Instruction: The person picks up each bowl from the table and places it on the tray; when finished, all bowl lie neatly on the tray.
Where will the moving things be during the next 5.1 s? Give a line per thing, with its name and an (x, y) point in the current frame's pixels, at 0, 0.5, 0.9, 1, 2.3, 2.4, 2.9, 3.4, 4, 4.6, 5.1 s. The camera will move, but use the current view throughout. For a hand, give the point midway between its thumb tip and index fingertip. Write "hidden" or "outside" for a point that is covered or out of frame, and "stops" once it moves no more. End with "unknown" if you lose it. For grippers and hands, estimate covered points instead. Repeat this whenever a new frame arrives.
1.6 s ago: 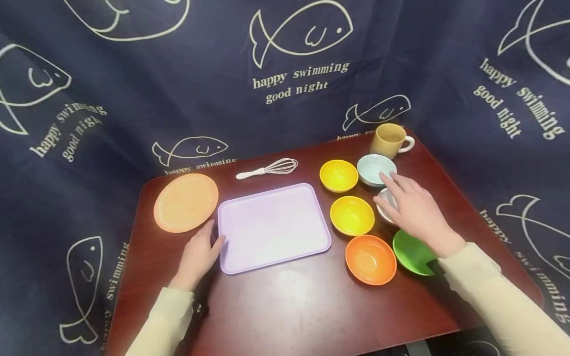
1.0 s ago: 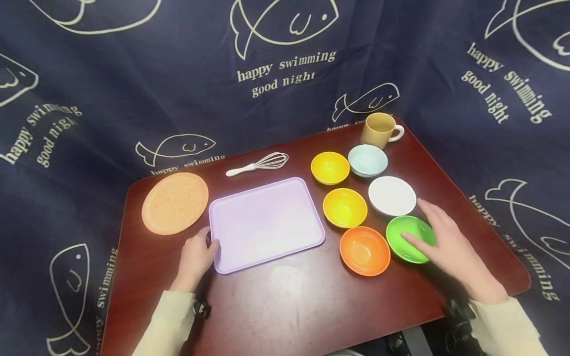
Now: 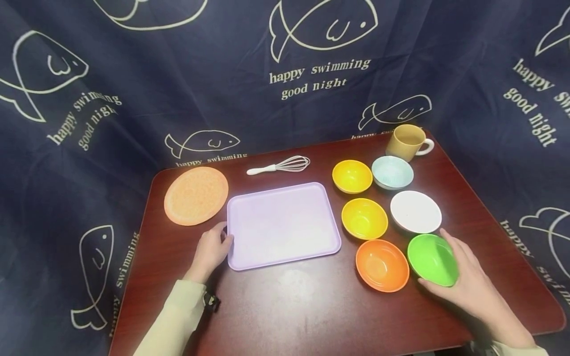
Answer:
green bowl: (434, 260) (448, 249) (406, 212) (384, 198) (248, 203) stops
right hand: (439, 256) (451, 245) (408, 207) (385, 196) (245, 202) (244, 203) (240, 205) (264, 212) (370, 255) (380, 261) (369, 265)

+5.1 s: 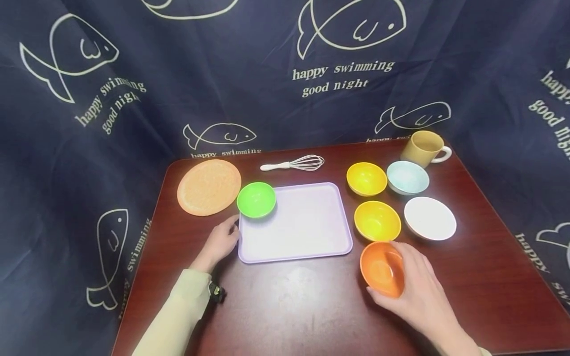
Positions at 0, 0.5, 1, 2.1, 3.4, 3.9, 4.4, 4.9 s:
orange bowl: (386, 269) (313, 245) (271, 233) stops
yellow bowl: (378, 222) (378, 222) (378, 222) (378, 222) (375, 219) (375, 220) (350, 206) (300, 191)
right hand: (384, 267) (313, 244) (270, 234) (267, 233) (374, 218) (373, 218) (347, 205) (299, 189)

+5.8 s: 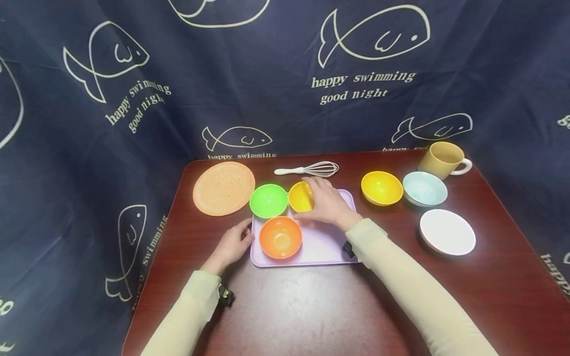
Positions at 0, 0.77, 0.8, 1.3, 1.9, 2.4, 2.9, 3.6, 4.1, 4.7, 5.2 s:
yellow bowl: (382, 188) (381, 186) (381, 186) (381, 187) (376, 188) (366, 206) (339, 231) (322, 236) (316, 238) stops
right hand: (304, 196) (372, 182) (374, 182) (378, 185) (374, 185) (363, 205) (337, 232) (320, 235) (314, 238) (336, 231) (432, 224)

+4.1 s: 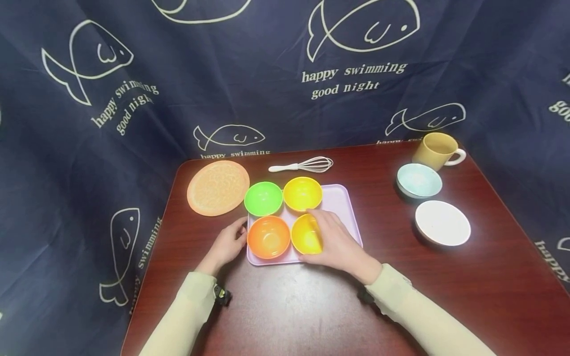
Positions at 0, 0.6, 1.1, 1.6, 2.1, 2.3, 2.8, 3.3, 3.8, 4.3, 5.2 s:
orange bowl: (269, 237) (269, 238) (269, 238) (269, 238) (269, 238) (269, 238) (269, 238) (269, 238) (259, 239) (257, 240) (258, 243)
yellow bowl: (312, 234) (313, 236) (313, 236) (313, 236) (313, 236) (313, 236) (313, 236) (313, 236) (304, 237) (302, 240) (303, 243)
white bowl: (443, 223) (443, 223) (443, 223) (453, 223) (449, 222) (448, 224) (401, 224) (359, 228) (351, 230) stops
right hand: (308, 235) (330, 227) (426, 217) (446, 220) (448, 219) (446, 220) (399, 222) (358, 227) (350, 231) (347, 234) (360, 231)

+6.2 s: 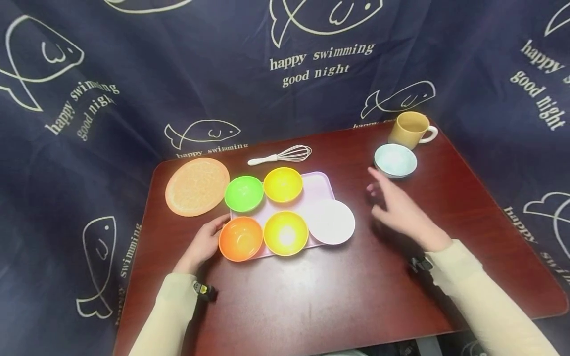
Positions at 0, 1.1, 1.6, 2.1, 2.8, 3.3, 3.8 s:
light blue bowl: (395, 160) (393, 161) (393, 160) (363, 162) (320, 177) (315, 179) (314, 181)
right hand: (379, 187) (393, 158) (393, 156) (365, 157) (320, 174) (315, 177) (313, 180)

